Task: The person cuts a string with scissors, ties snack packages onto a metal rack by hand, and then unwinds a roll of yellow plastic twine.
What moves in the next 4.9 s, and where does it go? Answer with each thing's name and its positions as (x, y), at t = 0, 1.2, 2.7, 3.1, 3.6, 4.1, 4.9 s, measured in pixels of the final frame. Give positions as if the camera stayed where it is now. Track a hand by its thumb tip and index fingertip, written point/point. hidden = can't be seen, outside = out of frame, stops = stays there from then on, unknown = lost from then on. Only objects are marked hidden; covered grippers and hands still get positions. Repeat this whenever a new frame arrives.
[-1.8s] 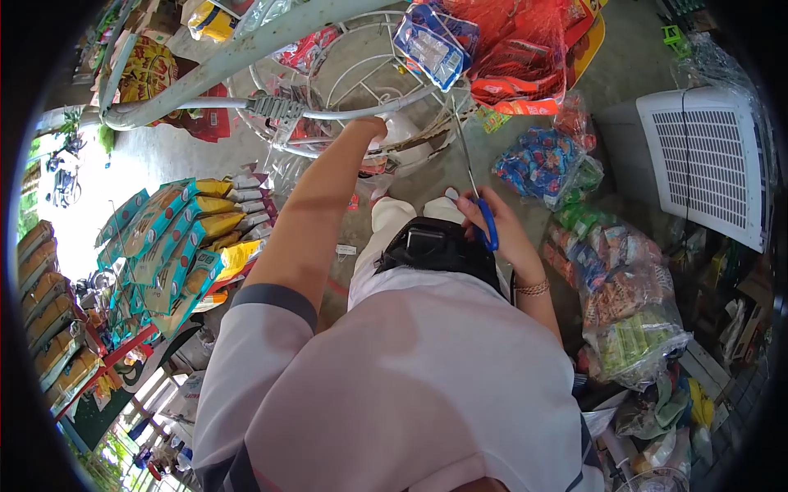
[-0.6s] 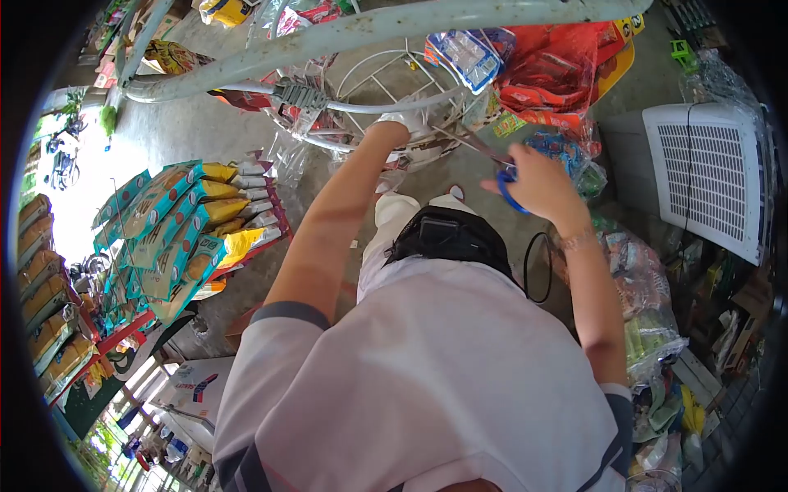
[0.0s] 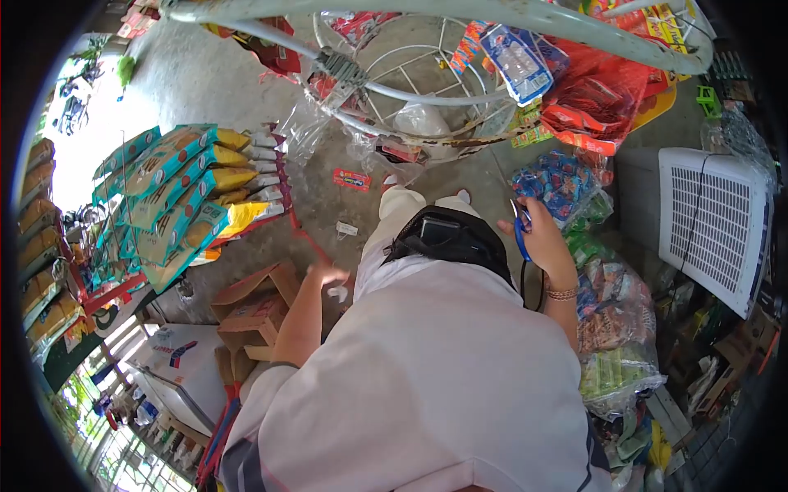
blue-handled scissors: (517, 216) (540, 245) (609, 221) (712, 271) (762, 276) (765, 268) hidden
left hand: (347, 268)/(325, 256) (362, 123)/(367, 125) (687, 238)/(711, 226) (640, 23)/outside unknown
right hand: (500, 226)/(521, 202) (534, 259)/(546, 242) (603, 236)/(610, 223) (712, 272)/(711, 267) (764, 277)/(763, 283) (763, 267)/(766, 269) (569, 475)/(571, 474)

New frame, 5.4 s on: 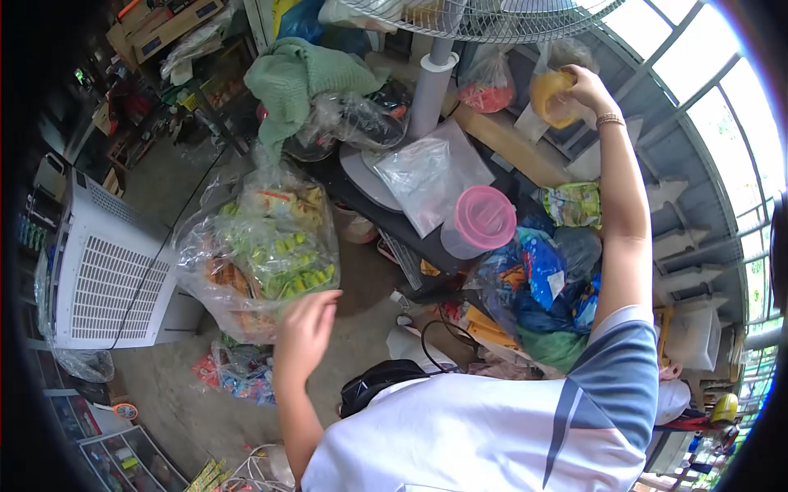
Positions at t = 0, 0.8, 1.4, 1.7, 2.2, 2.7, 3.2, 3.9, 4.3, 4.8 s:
roll of yellow plastic twine: (554, 98) (586, 87) (593, 128) (386, 333) outside outside (129, 475) (128, 487) outside outside
small clear plastic bag: (564, 61) (555, 91) (489, 96) (489, 96) (489, 96) hidden hidden hidden hidden hidden
left hand: (330, 307)/(332, 296) (535, 140)/(540, 121) (562, 97)/(547, 78) (380, 344)/(369, 277) (288, 491)/(247, 483) (228, 479)/(202, 481) (163, 463)/(160, 460) (155, 471)/(157, 471) (159, 477)/(162, 476) (161, 477)/(155, 476)
right hand: (565, 89)/(563, 66) (612, 90)/(609, 83) (630, 121)/(637, 114) (433, 242)/(410, 240) (239, 465)/(231, 459) (198, 459)/(197, 455) (155, 448)/(154, 446) (150, 466)/(147, 460) (152, 472)/(147, 468) (155, 470)/(152, 470)

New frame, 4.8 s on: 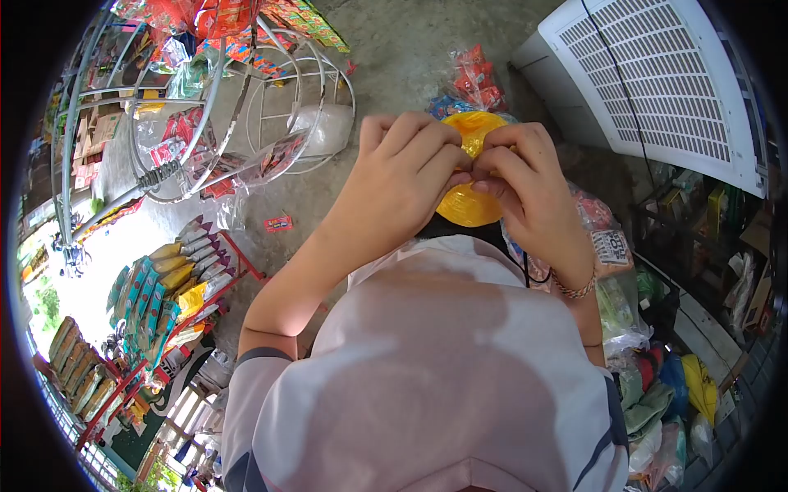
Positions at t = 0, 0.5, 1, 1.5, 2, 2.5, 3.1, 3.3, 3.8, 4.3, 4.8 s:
roll of yellow plastic twine: (473, 172) (471, 183) (478, 183) (463, 119) (448, 106) (434, 137) (449, 125) (441, 162) (440, 178) (437, 177) (420, 184)
left hand: (453, 175)/(459, 156) (459, 146)/(449, 154) (473, 153)/(460, 133) (488, 151)/(475, 115) (460, 156)/(461, 134) (438, 169)/(437, 147) (405, 116)/(424, 115) (401, 129)/(392, 80) (442, 173)/(435, 147) (444, 203)/(428, 136) (443, 218)/(415, 114)
right hand: (484, 182)/(487, 169) (476, 192)/(486, 168) (493, 168)/(493, 159) (513, 132)/(501, 124) (479, 141)/(479, 137) (463, 148)/(456, 153) (478, 143)/(487, 134) (477, 153)/(484, 144) (506, 135)/(495, 138) (520, 142)/(506, 125) (436, 184)/(434, 148)

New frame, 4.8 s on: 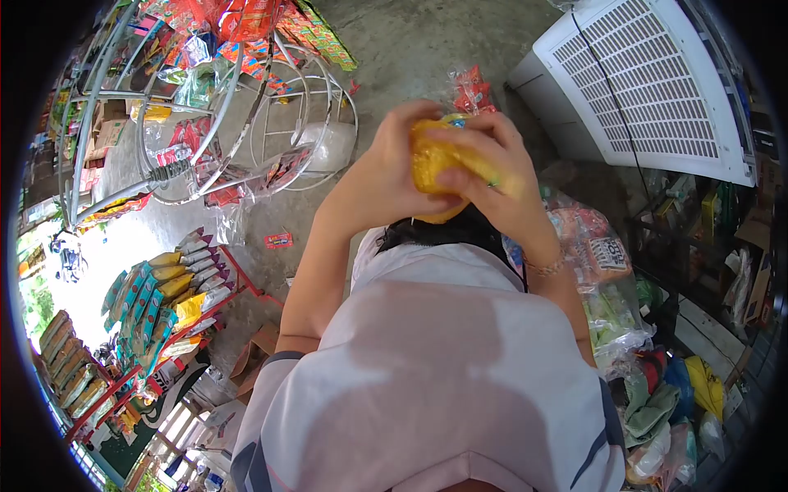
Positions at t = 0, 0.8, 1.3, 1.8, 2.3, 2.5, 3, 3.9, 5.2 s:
roll of yellow plastic twine: (437, 170) (447, 187) (443, 214) (442, 206) (572, 82) (577, 124) (591, 203) (433, 125) outside
left hand: (457, 203)/(433, 109) (466, 215)/(443, 145) (446, 185)/(450, 165) (354, 121)/(366, 113) (329, 138)/(331, 128) (270, 194)/(271, 168) (90, 200)/(73, 205) (427, 120)/(400, 98) outside
right hand: (453, 168)/(450, 137) (479, 167)/(485, 160) (483, 173)/(467, 177) (472, 185)/(481, 149) (613, 126)/(609, 101) (594, 125)/(616, 110) (637, 149)/(582, 128) (460, 117)/(471, 76) (502, 79)/(504, 88)

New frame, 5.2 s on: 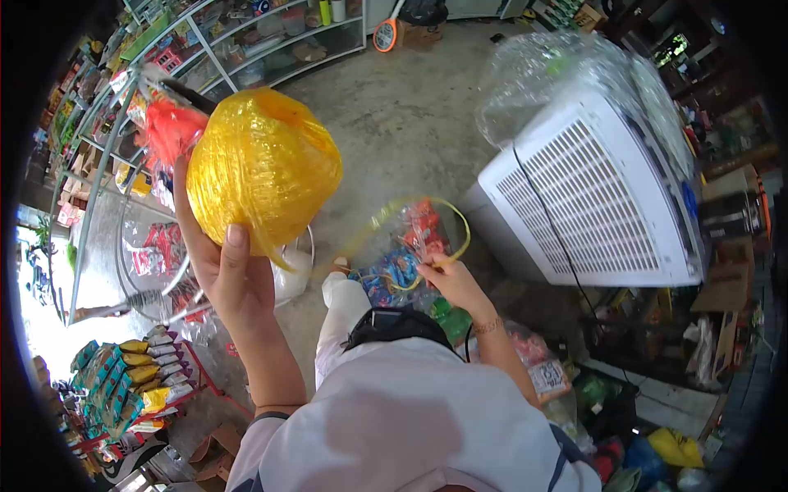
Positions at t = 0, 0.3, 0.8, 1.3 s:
roll of yellow plastic twine: (264, 170) (284, 39) outside outside
left hand: (230, 219)/(185, 166) (283, 32)/(250, 21) outside outside
right hand: (418, 269)/(421, 273) (384, 150)/(387, 159) (424, 42)/(436, 38) outside

